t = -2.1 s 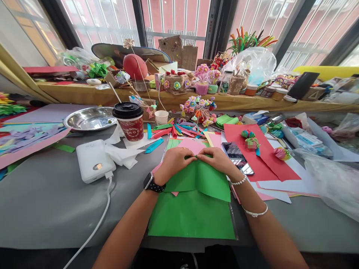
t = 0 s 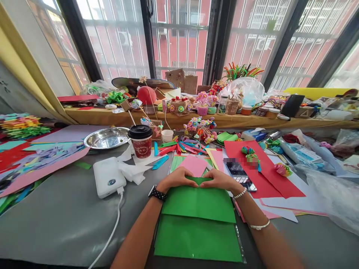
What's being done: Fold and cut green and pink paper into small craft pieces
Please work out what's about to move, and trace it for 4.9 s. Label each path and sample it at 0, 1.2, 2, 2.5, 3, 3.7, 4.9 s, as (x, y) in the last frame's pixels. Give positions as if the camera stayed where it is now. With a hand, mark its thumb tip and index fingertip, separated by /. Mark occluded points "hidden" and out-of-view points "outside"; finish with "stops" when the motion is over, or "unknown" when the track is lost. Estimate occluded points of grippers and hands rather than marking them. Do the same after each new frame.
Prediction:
left hand: (199, 188)/(185, 183) (198, 192)/(189, 189) (198, 190)/(190, 188) (198, 189)/(189, 188) (199, 186)/(188, 186) (198, 183)/(185, 184) (199, 191)/(189, 190)

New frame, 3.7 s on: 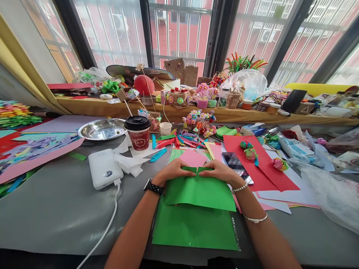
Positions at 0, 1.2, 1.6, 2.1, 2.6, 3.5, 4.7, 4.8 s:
green paper sheet: (198, 190) (200, 193) (200, 194) (200, 156) (193, 154) (202, 138) (215, 146) (215, 146)
left hand: (196, 175)/(183, 176) (197, 183)/(187, 182) (196, 184)/(185, 182) (184, 151)/(181, 146) (185, 152)/(184, 156) (198, 131)/(198, 130) (209, 134)/(208, 133) (208, 134)/(207, 135)
right hand: (200, 175)/(204, 179) (204, 181)/(203, 181) (203, 182)/(206, 183) (210, 156)/(207, 155) (206, 155)/(210, 143) (204, 132)/(203, 132) (216, 132)/(209, 134) (215, 134)/(209, 136)

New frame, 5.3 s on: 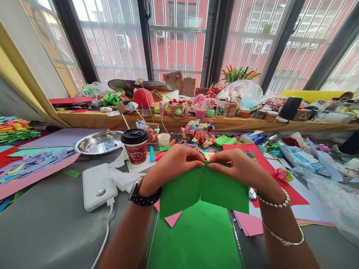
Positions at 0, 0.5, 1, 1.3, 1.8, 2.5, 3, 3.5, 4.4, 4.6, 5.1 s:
green paper sheet: (202, 187) (205, 180) (204, 194) (195, 217) (196, 216) (198, 216) (200, 214) (200, 216) (198, 217) (198, 217) (195, 215)
left hand: (203, 164)/(205, 166) (205, 159)/(206, 159) (204, 170)/(203, 171) (196, 196)/(190, 197) (197, 194)/(192, 197) (198, 195)/(196, 197) (199, 193)/(197, 194) (199, 197)/(194, 197) (198, 205)/(190, 202) (198, 204)/(186, 199) (196, 202)/(187, 199)
right hand: (210, 166)/(206, 169) (211, 159)/(207, 163) (207, 171)/(207, 176) (198, 194)/(198, 198) (198, 194)/(200, 199) (201, 196)/(203, 199) (203, 195)/(204, 196) (203, 200)/(210, 200) (203, 203)/(209, 200) (203, 205)/(215, 196) (200, 202)/(212, 199)

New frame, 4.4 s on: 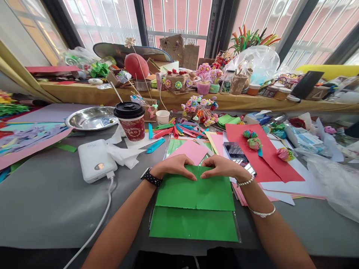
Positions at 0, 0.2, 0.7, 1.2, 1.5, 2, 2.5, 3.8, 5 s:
green paper sheet: (197, 190) (197, 190) (194, 189) (191, 182) (180, 173) (182, 173) (179, 170) (180, 170) (177, 170)
small metal ruler: hidden hidden hidden hidden (205, 146) (211, 141) (195, 171) (191, 177) hidden
left hand: (197, 180)/(188, 177) (197, 179)/(185, 174) (195, 177)/(186, 174) (166, 172)/(163, 170) (157, 157)/(154, 159) (157, 161)/(149, 170) (161, 159)/(158, 164) (161, 157)/(160, 162) (164, 159)/(162, 163)
right hand: (202, 178)/(207, 176) (201, 179)/(214, 172) (199, 177)/(211, 175) (203, 163)/(204, 165) (207, 153)/(207, 147) (214, 145)/(212, 137) (194, 165)/(192, 156) (189, 184)/(184, 160) unknown

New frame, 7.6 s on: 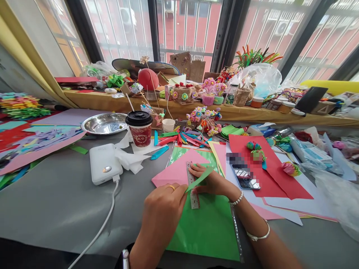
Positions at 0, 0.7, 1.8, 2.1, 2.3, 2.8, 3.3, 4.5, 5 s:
green paper sheet: (205, 191) (205, 185) (191, 177) (192, 179) (184, 169) (197, 161) (203, 156) (201, 155) (197, 156)
green paper square: (199, 179) (172, 166) (154, 166) stops
small metal ruler: (192, 185) (196, 187) (197, 182) (201, 179) (201, 175) (203, 184) stops
left hand: (183, 191)/(186, 193) (161, 178)/(161, 184) (189, 169)/(188, 162) (187, 167)/(185, 170) (176, 159)/(173, 163) (182, 150)/(182, 152) (194, 160)/(183, 164) (195, 159)/(194, 156) (186, 151)/(195, 154)
right hand: (194, 193)/(187, 169) (194, 194)/(189, 169) (196, 190)/(194, 166) (198, 179)/(199, 167) (200, 172)/(205, 163) (211, 159)/(212, 163) (216, 154)/(212, 149) (210, 159)/(206, 150) (214, 163)/(201, 154)

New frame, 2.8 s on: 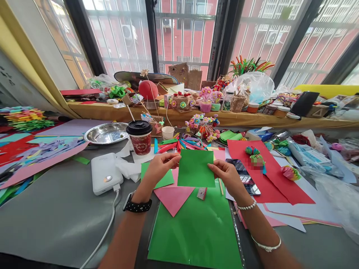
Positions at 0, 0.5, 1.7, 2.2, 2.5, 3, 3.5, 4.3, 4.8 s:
green paper sheet: (196, 168) (202, 163) (200, 161) (196, 163) (193, 164) (207, 179) (207, 180) (208, 183) (206, 190)
left hand: (181, 158)/(182, 159) (193, 167)/(183, 172) (194, 166)/(193, 163) (185, 158)/(194, 161) (191, 162)/(192, 164) (204, 174)/(205, 173) (203, 173)/(205, 175) (201, 173)/(199, 177) (201, 173)/(201, 173)
right hand: (209, 165)/(211, 170) (214, 161)/(211, 156) (209, 166)/(205, 157) (213, 169)/(200, 160) (210, 170)/(199, 164) (207, 166)/(206, 167) (208, 166)/(209, 168) (206, 167)/(206, 170) (202, 177)/(204, 181)

